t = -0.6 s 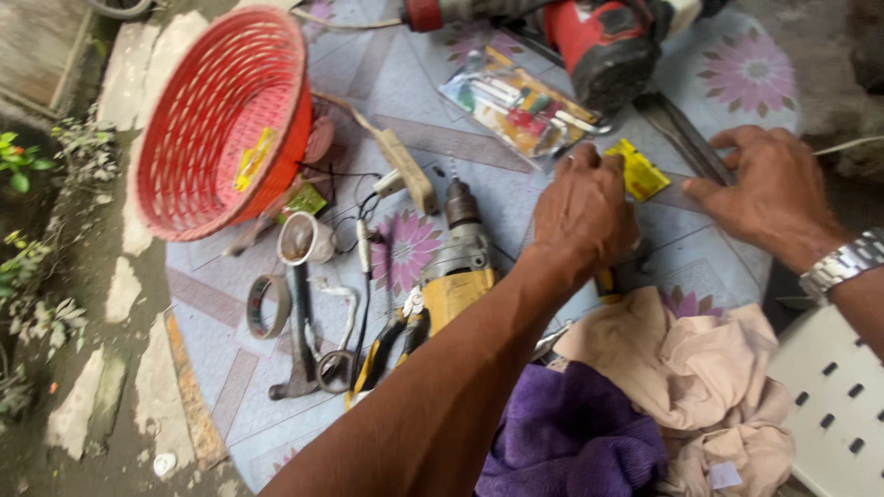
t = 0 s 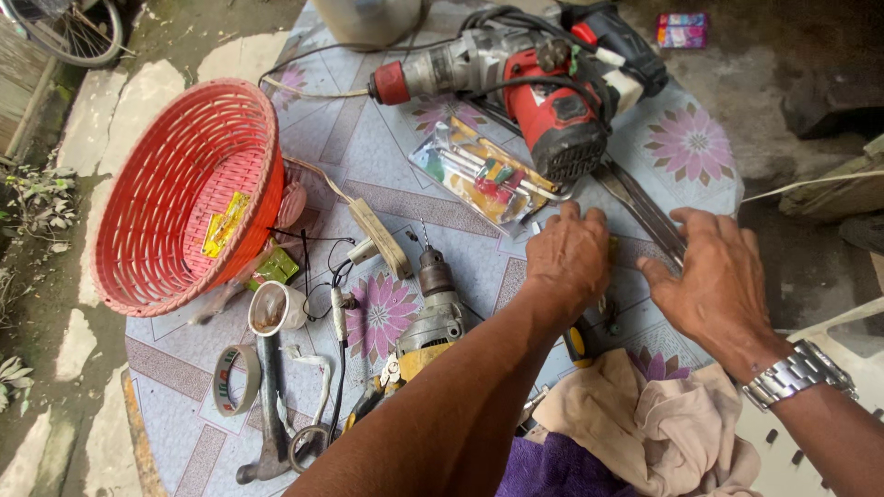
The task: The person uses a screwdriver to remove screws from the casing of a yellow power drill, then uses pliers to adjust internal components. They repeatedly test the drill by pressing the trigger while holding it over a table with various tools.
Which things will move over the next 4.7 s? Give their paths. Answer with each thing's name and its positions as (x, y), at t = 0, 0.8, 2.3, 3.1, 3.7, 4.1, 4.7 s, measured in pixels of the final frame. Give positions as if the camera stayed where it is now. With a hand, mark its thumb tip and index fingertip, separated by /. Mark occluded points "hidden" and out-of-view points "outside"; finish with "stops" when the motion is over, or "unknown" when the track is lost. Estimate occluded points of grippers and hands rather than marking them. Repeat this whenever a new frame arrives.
yellow power drill: (431, 338) (431, 338) (431, 338) (437, 411) (453, 392) (490, 368) (510, 348)
yellow and black pliers: (376, 391) (376, 391) (376, 391) (376, 391) (379, 408) (373, 376) (354, 375)
small yellow sachet: (612, 248) (346, 268) (237, 232) stops
black power cord with white plug: (341, 376) hidden (345, 383) (273, 399) (271, 415) stops
left hand: (594, 262)/(594, 228) (320, 259)/(325, 266) (359, 426)/(335, 403) (261, 427)/(257, 407) (402, 430)/(365, 387) (389, 401)/(360, 376) (415, 383)/(404, 380)
right hand: (646, 267)/(679, 213) (561, 346)/(581, 321) (421, 343)/(441, 310) (409, 394)/(489, 329) (423, 374)/(482, 338) (457, 347)/(514, 311) (471, 335)/(521, 292)

